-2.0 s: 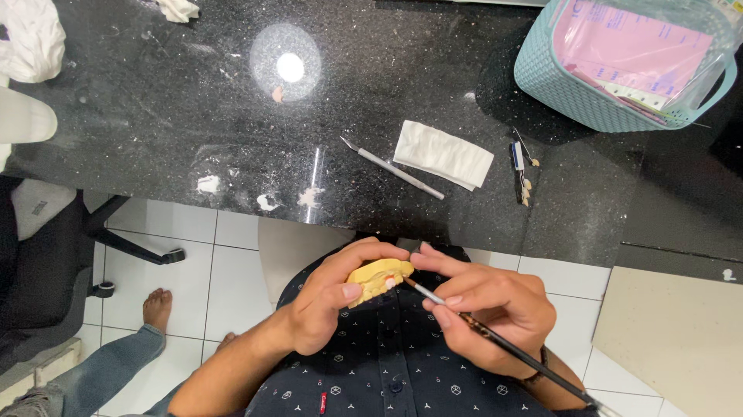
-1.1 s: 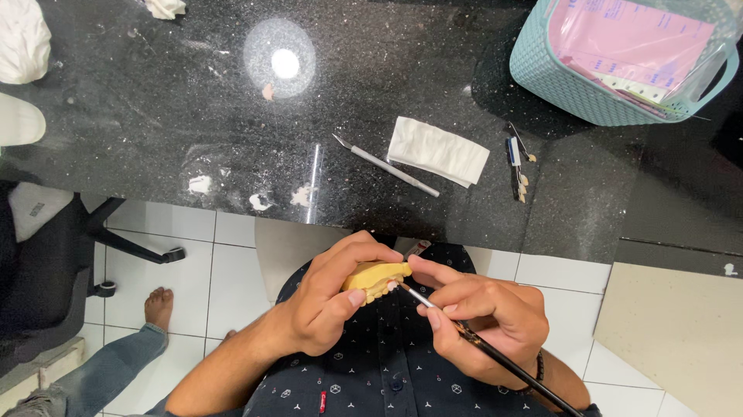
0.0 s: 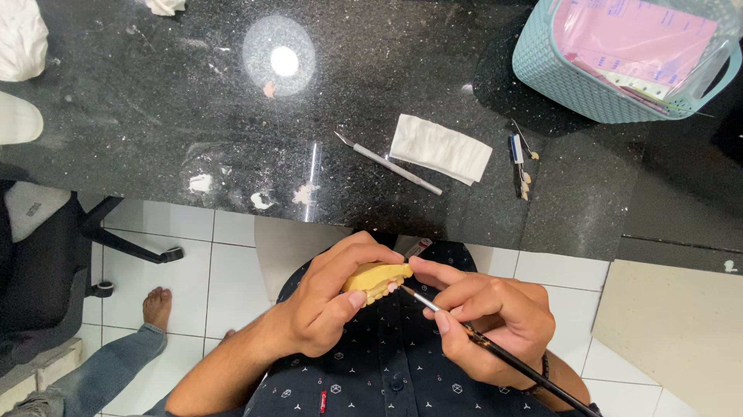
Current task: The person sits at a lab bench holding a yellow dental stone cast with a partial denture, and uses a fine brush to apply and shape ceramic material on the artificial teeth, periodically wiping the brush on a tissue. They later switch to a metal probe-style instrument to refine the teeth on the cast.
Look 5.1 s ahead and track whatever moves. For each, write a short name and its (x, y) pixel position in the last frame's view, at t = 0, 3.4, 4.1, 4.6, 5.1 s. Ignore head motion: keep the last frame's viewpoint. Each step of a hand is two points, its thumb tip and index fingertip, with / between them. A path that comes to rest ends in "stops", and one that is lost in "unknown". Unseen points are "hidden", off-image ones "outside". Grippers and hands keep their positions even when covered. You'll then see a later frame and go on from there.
yellow dental stone cast: (376, 280) (329, 266) (323, 275) (320, 273) (324, 262)
fine black-handled brush: (502, 352) hidden (637, 67) hidden hidden
left hand: (359, 296)/(392, 255) (309, 286)/(340, 242) (302, 299)/(334, 250) (299, 295)/(331, 248) (304, 282)/(335, 238)

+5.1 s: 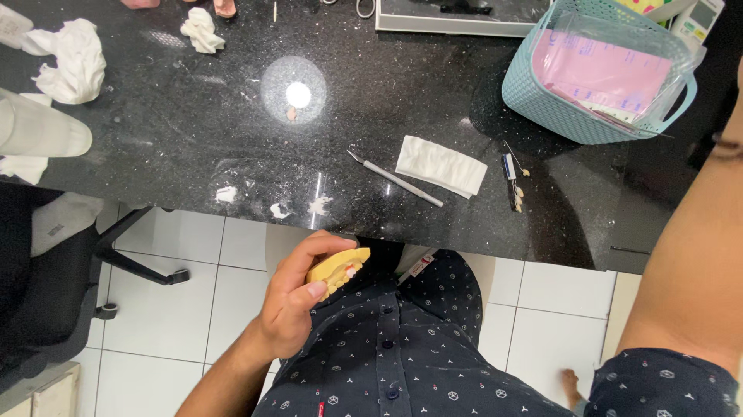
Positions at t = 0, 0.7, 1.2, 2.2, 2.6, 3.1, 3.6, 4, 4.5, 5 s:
yellow dental stone cast: (338, 269) (361, 260) (357, 259) (356, 264) (357, 263) (358, 261) (361, 259) (360, 257) (362, 262) (351, 253)
fine black-handled brush: hidden (476, 318) (475, 327) (473, 334) (474, 334) (472, 333) (471, 333) (471, 330) (485, 331) (503, 300)
left hand: (319, 286)/(348, 247) (345, 274)/(371, 238) (341, 273)/(367, 237) (340, 278)/(367, 241) (340, 279)/(368, 240) (343, 277)/(369, 239) (345, 274)/(371, 237) (346, 273)/(372, 235) (343, 278)/(373, 240) (331, 232)/(377, 216)
right hand: outside (411, 285)/(426, 277) (406, 290)/(423, 283) (403, 296)/(421, 288) (406, 293)/(423, 286) (404, 291)/(423, 285) (406, 290)/(426, 284) (405, 286)/(425, 280) (426, 287)/(442, 280) (466, 267)/(465, 255)

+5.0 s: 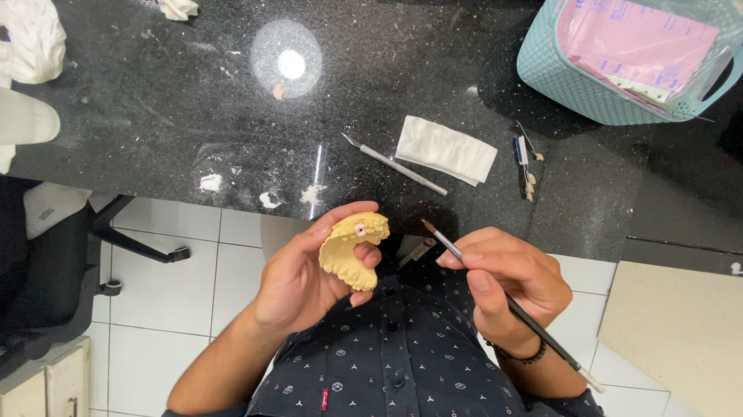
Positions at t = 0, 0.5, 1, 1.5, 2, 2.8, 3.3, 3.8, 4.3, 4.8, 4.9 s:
yellow dental stone cast: (346, 247) (350, 255) (365, 258) (372, 267) (373, 268) (367, 271) (370, 272) stops
fine black-handled brush: (511, 303) (496, 305) (495, 336) (501, 340) (500, 339) (524, 297) (479, 299) stops
left hand: (323, 225)/(374, 206) (328, 230)/(378, 214) (347, 274)/(379, 230) (357, 287)/(383, 240) (357, 285)/(385, 239) (339, 250)/(389, 233) (334, 235)/(397, 230) (345, 236)/(398, 228) (352, 247)/(399, 238) (349, 237)/(401, 235) (348, 238)/(400, 233)
right hand: (471, 265)/(470, 253) (432, 261)/(445, 256) (425, 292)/(439, 288) (427, 293)/(447, 295) (432, 295)/(453, 297) (478, 262)/(475, 246) (414, 274)/(427, 245) stops

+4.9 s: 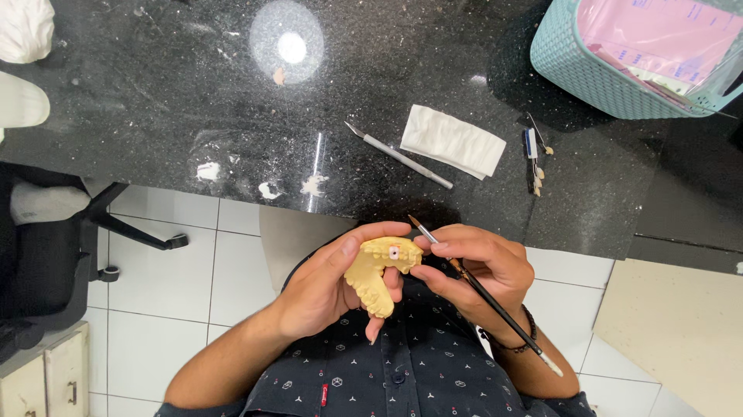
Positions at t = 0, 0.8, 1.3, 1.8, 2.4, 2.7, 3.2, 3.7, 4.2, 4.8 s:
yellow dental stone cast: (375, 268) (373, 294) (375, 284) (360, 255) (348, 238) (349, 242) (356, 252) (363, 248) (364, 247) (394, 263)
fine black-handled brush: (485, 294) (481, 338) (531, 366) (556, 328) (588, 268) (577, 260) (554, 287) (480, 336) (475, 333) (476, 298)
left hand: (350, 234)/(403, 229) (349, 287)/(395, 255) (368, 316)/(378, 254) (344, 274)/(364, 215) (312, 212)/(365, 197) (312, 214)/(367, 198) (319, 238)/(370, 206) (337, 261)/(371, 210) (339, 260)/(371, 210) (371, 241)/(395, 202)
right hand: (419, 272)/(436, 244) (417, 299)/(434, 278) (448, 310)/(469, 311) (464, 252)/(485, 254) (555, 215)/(479, 212) (517, 214)/(508, 225) (480, 258)/(495, 248) (414, 287)/(434, 281) (410, 282)/(431, 280) (420, 273)/(438, 236)

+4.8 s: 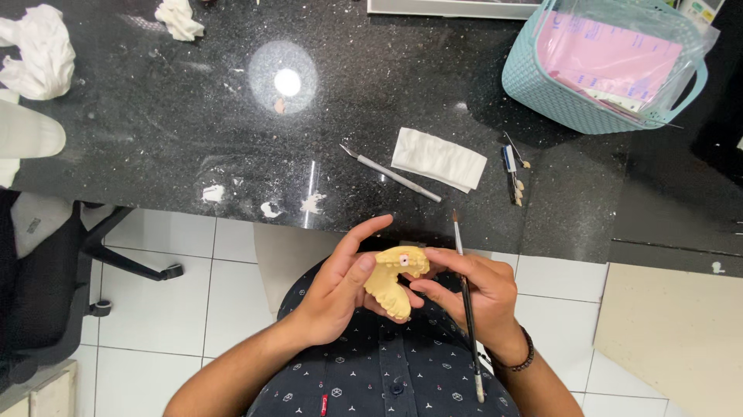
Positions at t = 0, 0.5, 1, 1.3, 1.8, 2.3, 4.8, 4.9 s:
yellow dental stone cast: (389, 276) (446, 263) (492, 268) (494, 268) (503, 244) (510, 240) (504, 214) (501, 213)
fine black-handled brush: (468, 306) (547, 315) (590, 342) (589, 342) (593, 302) (603, 300) (586, 256) (585, 257)
ring-handled metal forceps: hidden outside (249, 61) (197, 108) (119, 178) hidden hidden hidden
curved metal tweezers: hidden hidden hidden hidden hidden hidden outside (331, 34)
left hand: (367, 255)/(388, 219) (426, 199)/(439, 168) unknown
right hand: (415, 285)/(429, 249) (468, 270)/(491, 246) (513, 277)/(543, 258) (516, 276)/(546, 259) (528, 251)/(557, 233) (536, 249)/(564, 233) (520, 220)/(548, 199) (520, 217)/(547, 196)

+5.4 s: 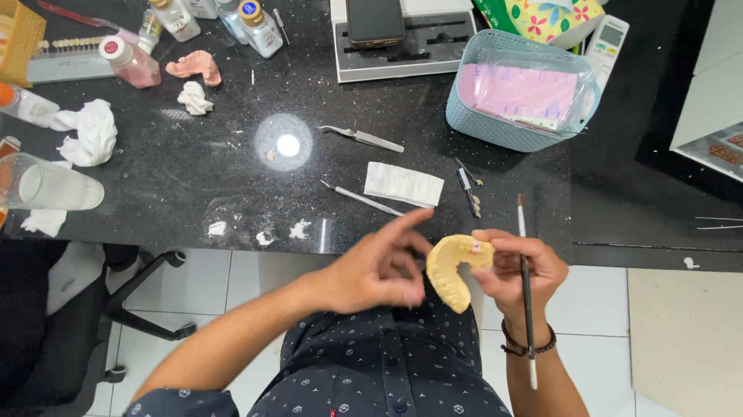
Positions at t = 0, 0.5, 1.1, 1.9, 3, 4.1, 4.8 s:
yellow dental stone cast: (449, 262) (326, 264) (307, 254) (328, 128) stops
fine black-handled brush: (527, 291) (429, 176) (445, 132) stops
folded white tissue: (403, 184) (403, 184) (403, 184) (403, 184) (414, 209) (400, 223) (410, 215)
curved metal tweezers: (365, 138) (365, 138) (355, 113) (523, 236) (441, 242) (464, 255) (472, 253)
left hand: (415, 295)/(428, 215) (353, 313)/(343, 233) (339, 296)/(319, 222) (340, 169)/(316, 79) (385, 208)/(395, 191) (392, 220)/(402, 208) (400, 207)/(406, 202)
right hand: (474, 263)/(493, 236) (417, 168)/(418, 150) (354, 122)/(366, 112) (514, 241)/(523, 227) (439, 254)/(432, 241) (457, 262)/(473, 251) (470, 259)/(485, 249)

